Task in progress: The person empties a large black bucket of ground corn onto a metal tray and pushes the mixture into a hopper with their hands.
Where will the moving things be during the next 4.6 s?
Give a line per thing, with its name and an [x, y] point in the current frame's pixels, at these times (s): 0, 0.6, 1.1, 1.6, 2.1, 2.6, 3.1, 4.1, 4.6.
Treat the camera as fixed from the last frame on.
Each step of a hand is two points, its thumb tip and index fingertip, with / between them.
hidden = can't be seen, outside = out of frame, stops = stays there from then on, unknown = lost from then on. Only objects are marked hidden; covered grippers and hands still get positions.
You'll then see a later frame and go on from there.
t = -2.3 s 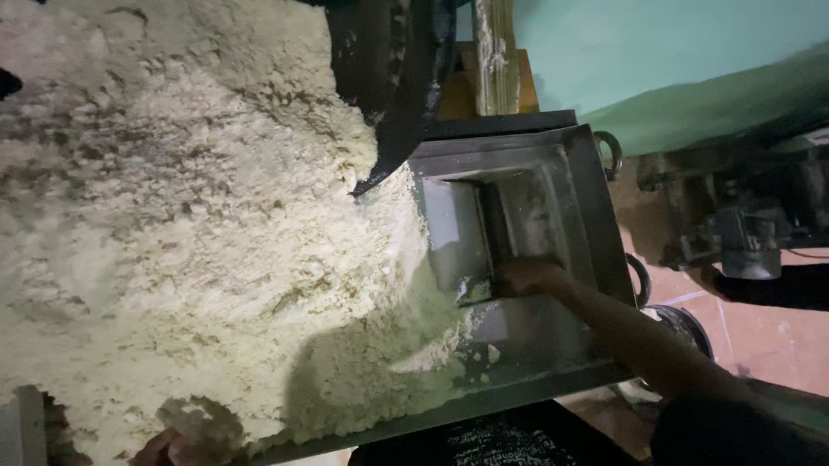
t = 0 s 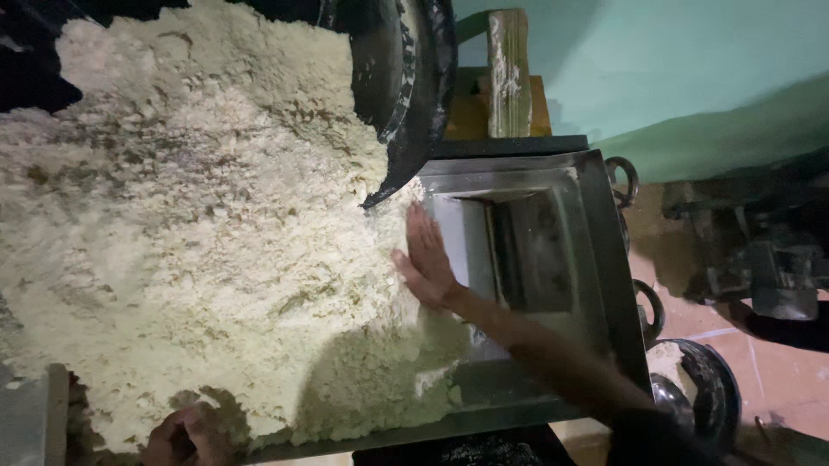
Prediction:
right hand: [410, 257]/[416, 218] [417, 212]/[416, 187] [510, 218]/[511, 202] [517, 314]/[510, 296] [508, 320]/[519, 320] [515, 316]/[513, 307] [449, 245]/[439, 242] [423, 325]/[443, 256] [487, 252]/[485, 252]

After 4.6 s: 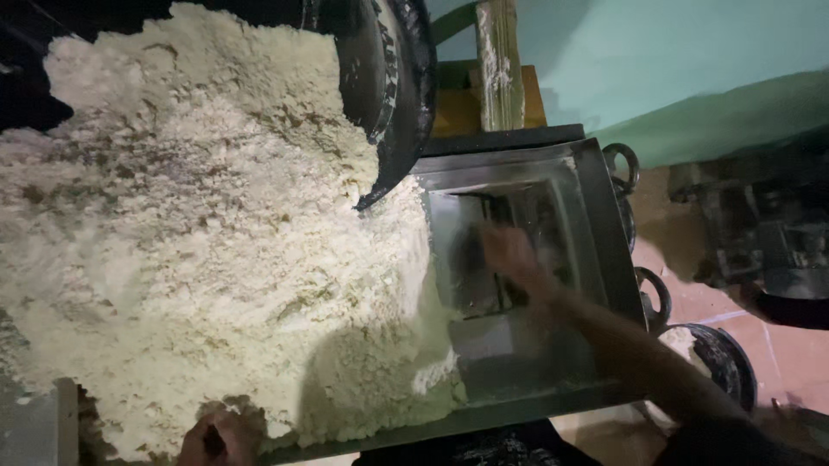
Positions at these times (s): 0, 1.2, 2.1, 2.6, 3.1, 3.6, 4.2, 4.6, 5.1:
left hand: [222, 418]/[238, 435] [223, 424]/[229, 424] [210, 425]/[217, 421] [217, 421]/[222, 415] [223, 425]/[235, 426] [223, 424]/[223, 432] [223, 423]/[239, 435] [219, 425]/[221, 419] [216, 425]/[220, 423]
right hand: [482, 245]/[481, 244] [507, 315]/[511, 315] [429, 265]/[408, 215] [424, 355]/[428, 304] [491, 250]/[486, 245] [506, 252]/[505, 267] [509, 201]/[506, 224] [504, 215]/[503, 235] [500, 237]/[499, 289]

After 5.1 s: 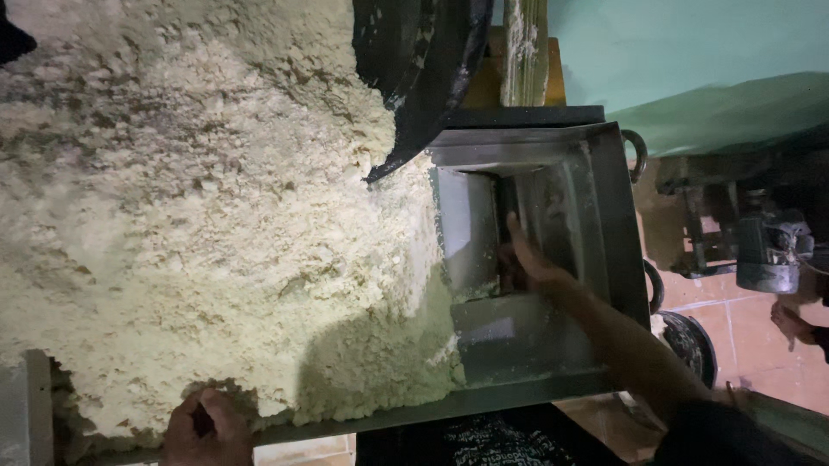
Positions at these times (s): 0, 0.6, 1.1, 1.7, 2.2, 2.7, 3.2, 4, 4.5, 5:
left hand: [206, 403]/[210, 401] [208, 399]/[209, 397] [205, 404]/[216, 405] [202, 401]/[205, 397] [204, 401]/[207, 396] [200, 403]/[205, 398] [196, 401]/[200, 398] [198, 412]/[213, 420] [206, 401]/[211, 403] [205, 400]/[211, 408]
right hand: [513, 220]/[507, 273] [542, 238]/[525, 197] [509, 283]/[514, 285] [511, 294]/[515, 293] [506, 299]/[516, 303] [513, 293]/[507, 286] [510, 279]/[520, 284] [425, 237]/[434, 235] [511, 168]/[511, 195] [517, 209]/[516, 252]

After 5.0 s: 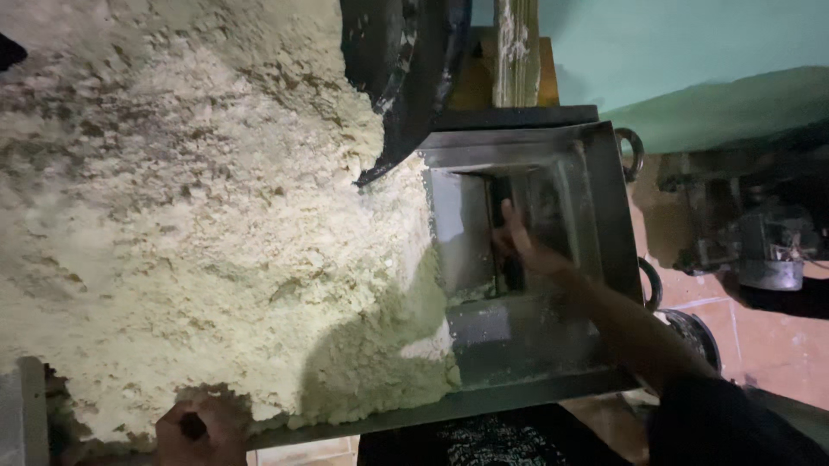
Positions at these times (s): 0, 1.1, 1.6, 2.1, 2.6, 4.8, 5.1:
right hand: [510, 210]/[509, 254] [485, 263]/[504, 294] [484, 273]/[491, 297] [498, 297]/[513, 299] [502, 302]/[506, 304] [506, 211]/[513, 223] [502, 237]/[503, 248]

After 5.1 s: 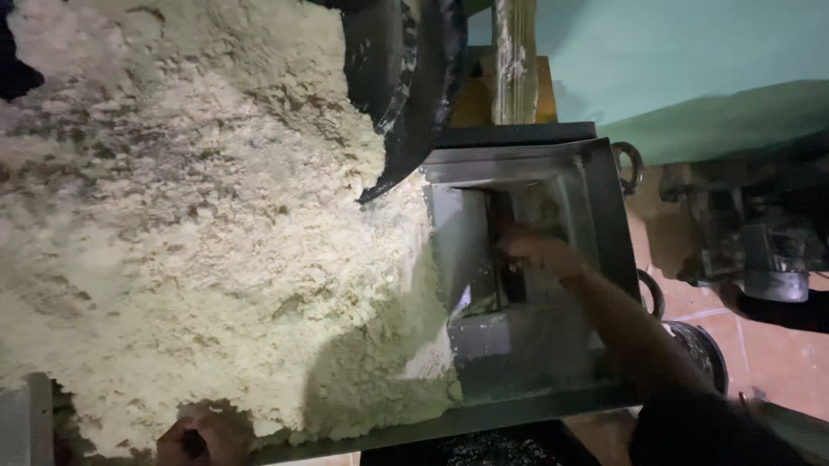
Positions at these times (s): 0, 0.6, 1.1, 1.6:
right hand: [503, 253]/[504, 264] [525, 292]/[524, 293] [502, 261]/[503, 273] [513, 296]/[506, 287]

